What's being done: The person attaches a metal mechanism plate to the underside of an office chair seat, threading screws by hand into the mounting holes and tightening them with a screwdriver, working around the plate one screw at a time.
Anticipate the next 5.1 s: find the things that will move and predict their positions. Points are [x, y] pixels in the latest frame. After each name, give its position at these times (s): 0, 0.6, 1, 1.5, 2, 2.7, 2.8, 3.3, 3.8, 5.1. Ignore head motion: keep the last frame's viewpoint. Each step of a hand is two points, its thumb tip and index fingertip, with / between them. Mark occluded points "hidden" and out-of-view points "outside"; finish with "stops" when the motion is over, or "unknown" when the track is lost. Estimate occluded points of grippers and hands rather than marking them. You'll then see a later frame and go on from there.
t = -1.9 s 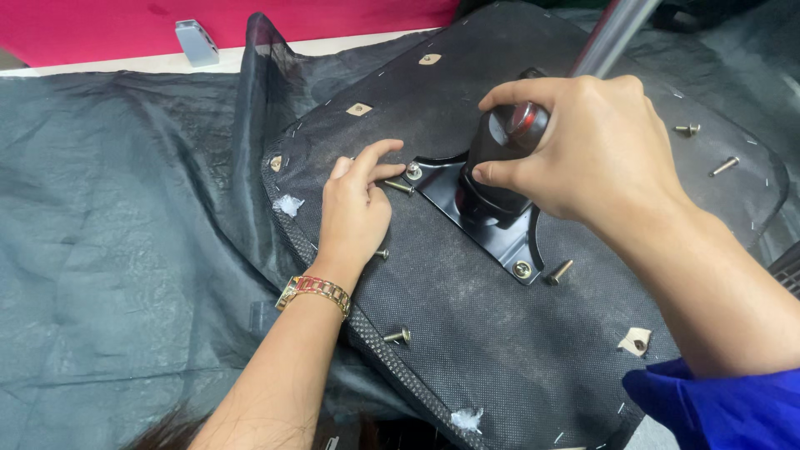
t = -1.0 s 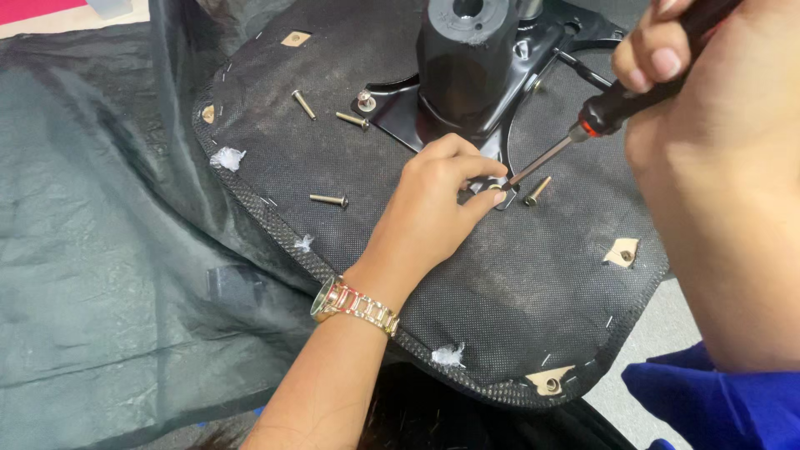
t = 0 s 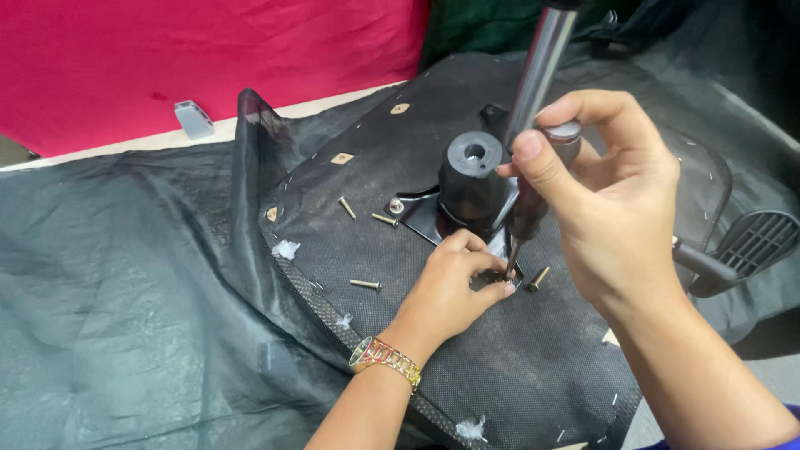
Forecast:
screwdriver with dark red handle: [530, 206] [527, 192] [519, 197] [524, 201] [526, 211] [538, 151] [530, 147] [479, 157] [487, 154] [542, 178]
left hand: [512, 291]/[507, 271] [511, 294]/[505, 277] [515, 297]/[502, 277] [514, 299]/[504, 277] [515, 298]/[506, 275] [514, 295]/[508, 264] [489, 283]/[486, 252] [373, 234]/[387, 209] [373, 239]/[389, 214] [394, 207]/[391, 203]
right hand: [535, 145]/[547, 125] [555, 124]/[541, 111] [559, 132]/[540, 119] [576, 125]/[553, 106] [528, 142]/[550, 100] [469, 139]/[504, 98] [462, 151]/[498, 106] [455, 201]/[471, 137] [460, 202]/[470, 142] [632, 84]/[618, 115]

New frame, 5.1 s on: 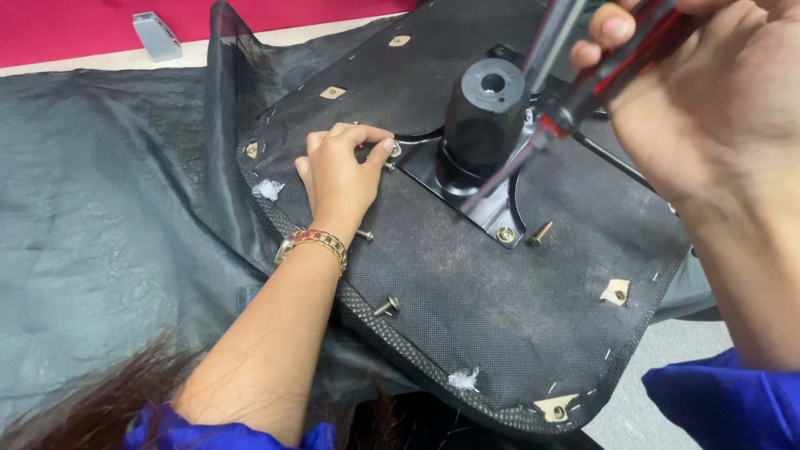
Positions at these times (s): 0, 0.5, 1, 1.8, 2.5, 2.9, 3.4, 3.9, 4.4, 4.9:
screwdriver with dark red handle: [575, 103] [433, 40] [414, 35] [386, 32] [390, 36] [386, 12] [393, 32] [388, 35] [386, 33] [378, 28]
silver screw with washer: [394, 149] [390, 146] [374, 137] [372, 135] [376, 131] [374, 124] [374, 120] [375, 131] [371, 135] [361, 136]
left hand: [392, 148]/[389, 144] [392, 156]/[391, 143] [396, 157]/[391, 145] [394, 163]/[389, 142] [392, 166]/[390, 141] [381, 161]/[393, 146] [380, 166]/[391, 148] [374, 164]/[393, 148] stops
right hand: outside/[682, 17] outside outside outside outside outside outside outside outside outside

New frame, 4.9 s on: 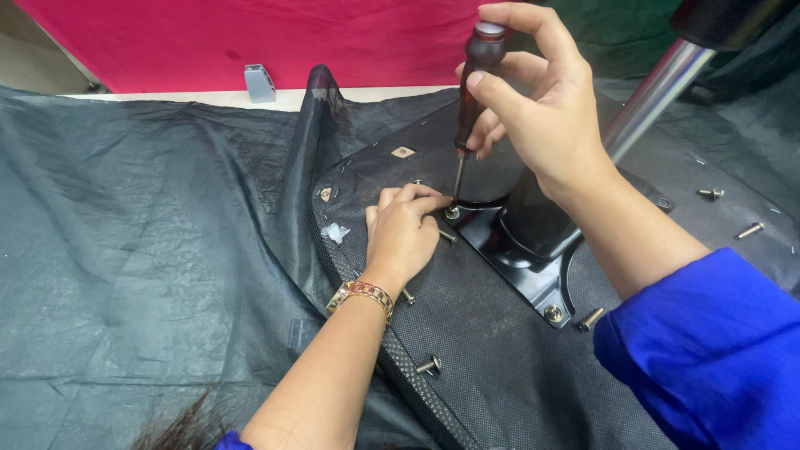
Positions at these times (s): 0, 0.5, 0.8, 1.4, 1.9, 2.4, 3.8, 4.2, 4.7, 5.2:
left hand: [426, 219]/[450, 206] [427, 218]/[450, 206] [425, 219]/[450, 205] [423, 218]/[451, 206] [428, 220]/[453, 207] [454, 216]/[450, 207] [464, 217]/[450, 208] stops
right hand: [473, 84]/[492, 20] [473, 75]/[499, 16] [459, 76]/[502, 12] [467, 82]/[495, 19] [470, 74]/[507, 15] [469, 76]/[487, 7] [456, 78]/[496, 29] [465, 83]/[495, 23] stops

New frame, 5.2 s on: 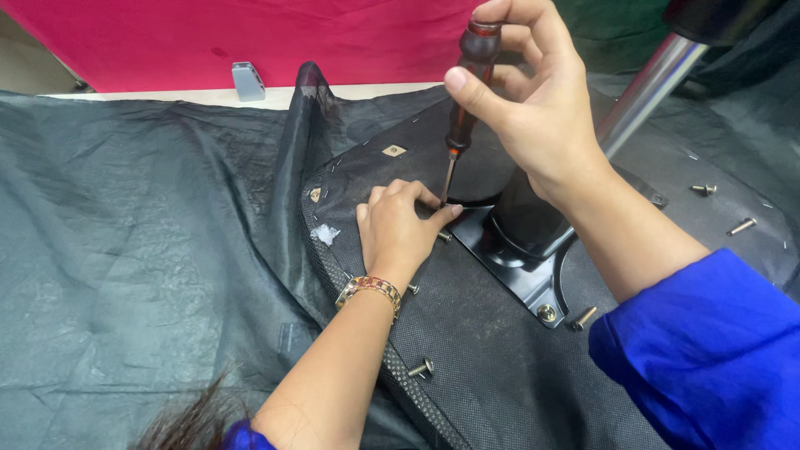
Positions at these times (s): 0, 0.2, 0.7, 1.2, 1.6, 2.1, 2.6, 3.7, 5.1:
screwdriver with dark red handle: [461, 120] [465, 116] [471, 120] [467, 114] [464, 117] [459, 110] [613, 140] [681, 248] [588, 282]
left hand: [459, 213]/[434, 212] [462, 214]/[436, 210] [460, 213]/[434, 214] [457, 214]/[439, 209] [463, 212]/[432, 215] [449, 212]/[440, 204] [454, 214]/[441, 210] [448, 205]/[443, 187] [566, 248]/[523, 195]
right hand: [459, 80]/[485, 25] [460, 65]/[489, 10] [457, 66]/[487, 16] [472, 67]/[485, 14] [459, 69]/[475, 11] [475, 61]/[490, 14] [747, 120]/[708, 99] outside/[761, 225] [569, 297]/[589, 277]

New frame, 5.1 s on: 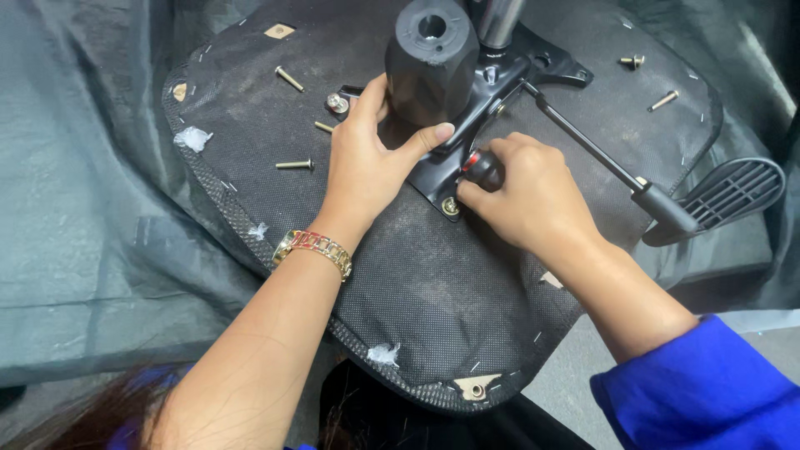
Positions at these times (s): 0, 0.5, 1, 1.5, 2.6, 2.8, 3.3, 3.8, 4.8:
screwdriver with dark red handle: [482, 169] [612, 118] [518, 130] [551, 114] [505, 118] [510, 138] [514, 138] [511, 119] [502, 117]
brass-toned screw with washer: [450, 206] [450, 206] [448, 206] [450, 204] [461, 209] [464, 209] [461, 212] stops
left hand: [451, 132]/[407, 75] [435, 203]/[423, 158] [455, 220]/[449, 196] [459, 214]/[454, 194] [467, 213]/[454, 199] [468, 213]/[454, 201] [469, 216]/[453, 201] [471, 220]/[454, 208] [471, 219]/[454, 209]
right hand: [462, 187]/[485, 164] outside/[658, 52] outside outside [508, 73]/outside [500, 63]/outside [505, 42]/outside [517, 16]/outside [523, 11]/outside

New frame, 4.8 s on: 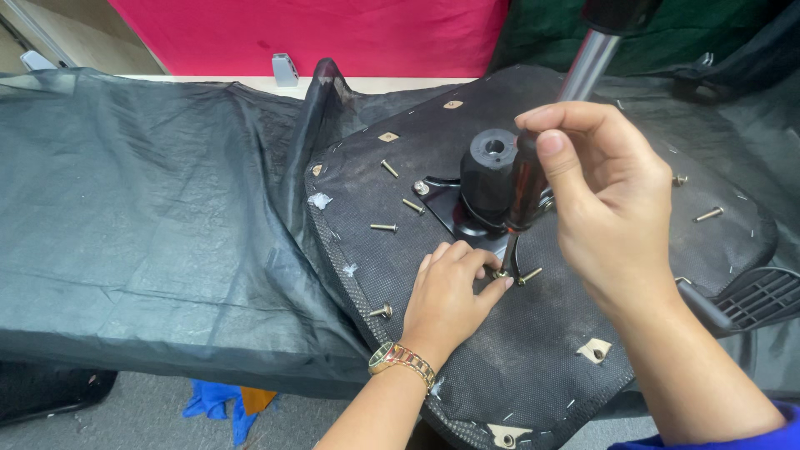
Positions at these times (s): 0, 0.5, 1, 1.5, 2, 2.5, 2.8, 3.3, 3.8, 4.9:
screwdriver with dark red handle: [524, 194] [521, 193] [521, 195] [521, 201] [555, 184] [626, 169] [540, 242] [520, 236] [526, 246] [526, 246]
silver screw with washer: [421, 189] [421, 189] [421, 189] [421, 189] [421, 189] [421, 189] [421, 189] [421, 189] [421, 189] [378, 182]
left hand: [510, 282]/[497, 273] [509, 283]/[499, 268] [509, 284]/[498, 274] [510, 279]/[500, 266] [508, 279]/[499, 266] [504, 260]/[470, 245] [440, 235]/[435, 203] [446, 237]/[438, 207] [415, 204]/[406, 181] [387, 161]/[389, 168]
right hand: [539, 134]/[536, 119] [539, 140]/[533, 124] [531, 146]/[524, 130] [525, 158]/[530, 127] [594, 126]/[616, 99] [573, 153]/[598, 138] [509, 249]/[537, 238] [502, 249]/[525, 231] [500, 256]/[521, 252] [499, 256]/[518, 252]

